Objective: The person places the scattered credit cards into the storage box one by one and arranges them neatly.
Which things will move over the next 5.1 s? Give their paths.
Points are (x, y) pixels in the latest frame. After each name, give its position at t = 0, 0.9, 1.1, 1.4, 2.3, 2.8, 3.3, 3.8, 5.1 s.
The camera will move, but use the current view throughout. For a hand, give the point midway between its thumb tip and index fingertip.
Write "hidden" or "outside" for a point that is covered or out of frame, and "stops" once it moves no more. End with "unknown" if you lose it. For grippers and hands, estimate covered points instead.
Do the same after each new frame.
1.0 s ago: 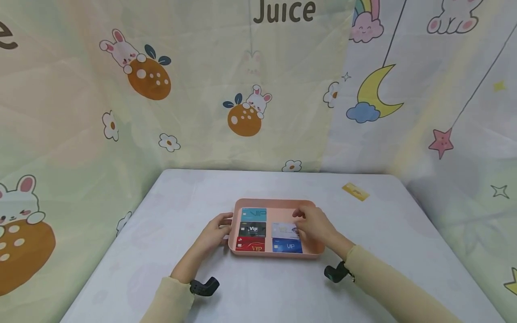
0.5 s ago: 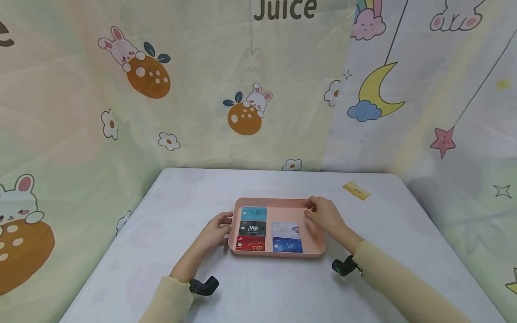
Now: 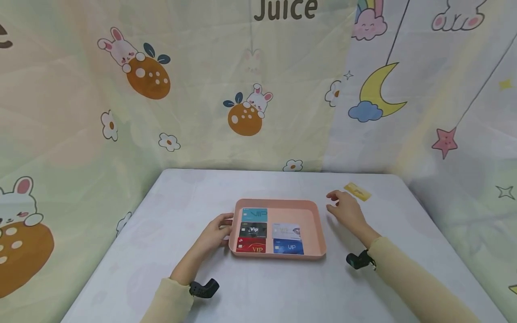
gold credit card: (357, 191) (357, 191) (356, 191) (357, 192) (360, 200) (357, 200) (355, 203) (349, 203) (323, 203)
right hand: (331, 202) (369, 198) (366, 196) (367, 199) (371, 204) (368, 203) (365, 205) (355, 205) (330, 200)

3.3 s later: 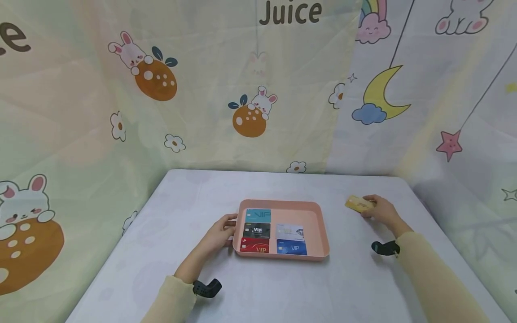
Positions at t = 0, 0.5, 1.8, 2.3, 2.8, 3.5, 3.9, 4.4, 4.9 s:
gold credit card: (359, 205) (352, 204) (327, 204) (320, 206) (311, 208) (296, 212) (293, 214) (290, 218) (289, 217)
right hand: (368, 207) (358, 206) (333, 201) (328, 203) (318, 205) (303, 209) (299, 210) (298, 210) (292, 232)

